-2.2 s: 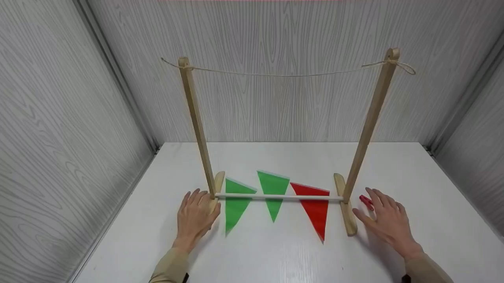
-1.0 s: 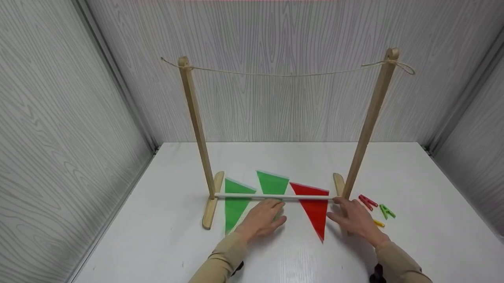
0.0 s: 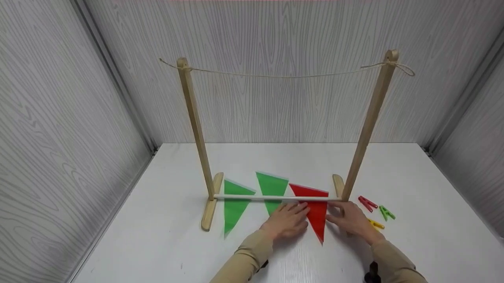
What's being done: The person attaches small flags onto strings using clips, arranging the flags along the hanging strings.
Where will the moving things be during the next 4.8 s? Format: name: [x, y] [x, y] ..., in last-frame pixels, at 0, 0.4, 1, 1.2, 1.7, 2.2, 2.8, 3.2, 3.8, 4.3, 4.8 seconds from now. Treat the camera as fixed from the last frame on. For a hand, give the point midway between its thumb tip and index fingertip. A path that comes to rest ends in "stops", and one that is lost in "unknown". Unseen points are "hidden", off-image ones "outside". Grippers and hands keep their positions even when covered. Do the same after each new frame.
red triangular flag: [313, 208] [315, 208] [318, 213] [319, 214] [322, 216] [321, 215] [321, 216] [321, 215] [322, 205] [322, 208] [323, 210]
left hand: [304, 212] [306, 215] [309, 221] [310, 220] [299, 210] [297, 210] [288, 207] [287, 208] [290, 200] [291, 194] [293, 192]
right hand: [322, 205] [323, 207] [323, 209] [324, 210] [326, 211] [327, 210] [327, 210] [328, 208] [331, 195] [328, 188] [328, 185]

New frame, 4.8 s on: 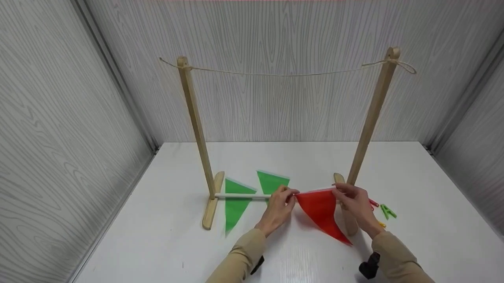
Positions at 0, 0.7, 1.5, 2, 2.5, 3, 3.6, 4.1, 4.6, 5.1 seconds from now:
red triangular flag: [324, 209] [325, 203] [327, 207] [321, 206] [319, 205] [320, 205] [320, 205] [320, 200] [316, 191] [315, 179]
yellow clothespin: [382, 225] [382, 225] [382, 225] [382, 225] [382, 225] [374, 223] [375, 223] [374, 209] [380, 184] [389, 158]
left hand: [294, 191] [293, 182] [298, 187] [298, 187] [295, 186] [296, 186] [296, 186] [295, 183] [292, 174] [291, 162]
right hand: [330, 183] [333, 182] [340, 184] [364, 186] [374, 205] [371, 216] [371, 220] [370, 207] [377, 180] [390, 150]

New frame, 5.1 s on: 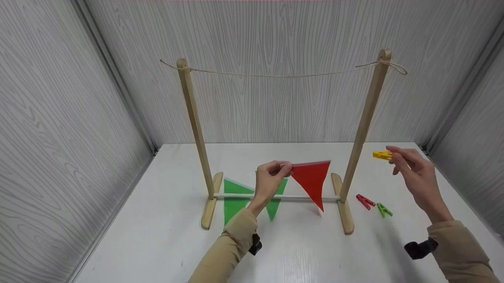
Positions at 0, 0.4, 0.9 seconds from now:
red triangular flag: [312, 178] [316, 163] [321, 139]
yellow clothespin: [383, 156] [385, 131] [393, 100]
left hand: [289, 161] [292, 146] [294, 122]
right hand: [385, 149] [390, 127] [399, 92]

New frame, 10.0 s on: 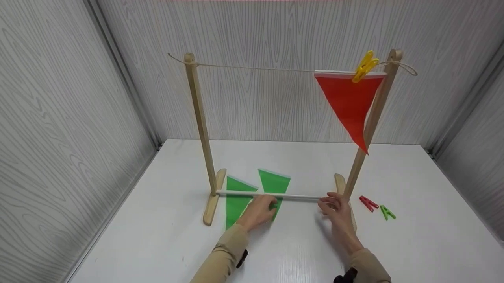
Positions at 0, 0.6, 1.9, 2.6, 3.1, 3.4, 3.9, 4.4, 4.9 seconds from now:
green triangular flag: [274, 189] [278, 197] [290, 210] [292, 211] [292, 213] [292, 212] stops
right hand: [320, 194] [299, 203] [294, 206] [295, 207] [295, 206] [295, 206] [295, 202] [303, 190] [302, 188]

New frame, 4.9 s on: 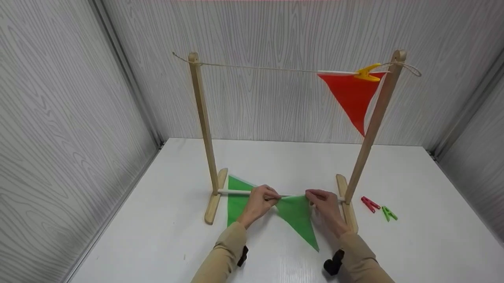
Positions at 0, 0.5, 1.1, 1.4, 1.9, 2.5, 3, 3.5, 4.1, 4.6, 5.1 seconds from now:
green triangular flag: [297, 214] [297, 214] [297, 210] [294, 208] [291, 202] [292, 202] [292, 203] [292, 203] [292, 203] [290, 198] [287, 187]
green clothespin: [389, 213] [389, 213] [389, 213] [389, 213] [389, 213] [388, 213] [388, 212] [389, 214] [389, 210] [389, 201] [389, 190]
left hand: [276, 194] [275, 190] [274, 189] [273, 187] [269, 183] [269, 183] [269, 183] [269, 184] [269, 184] [267, 180] [263, 170]
right hand: [303, 188] [305, 186] [307, 185] [313, 186] [342, 189] [383, 197] [386, 206] [388, 211] [388, 208] [388, 199] [390, 183]

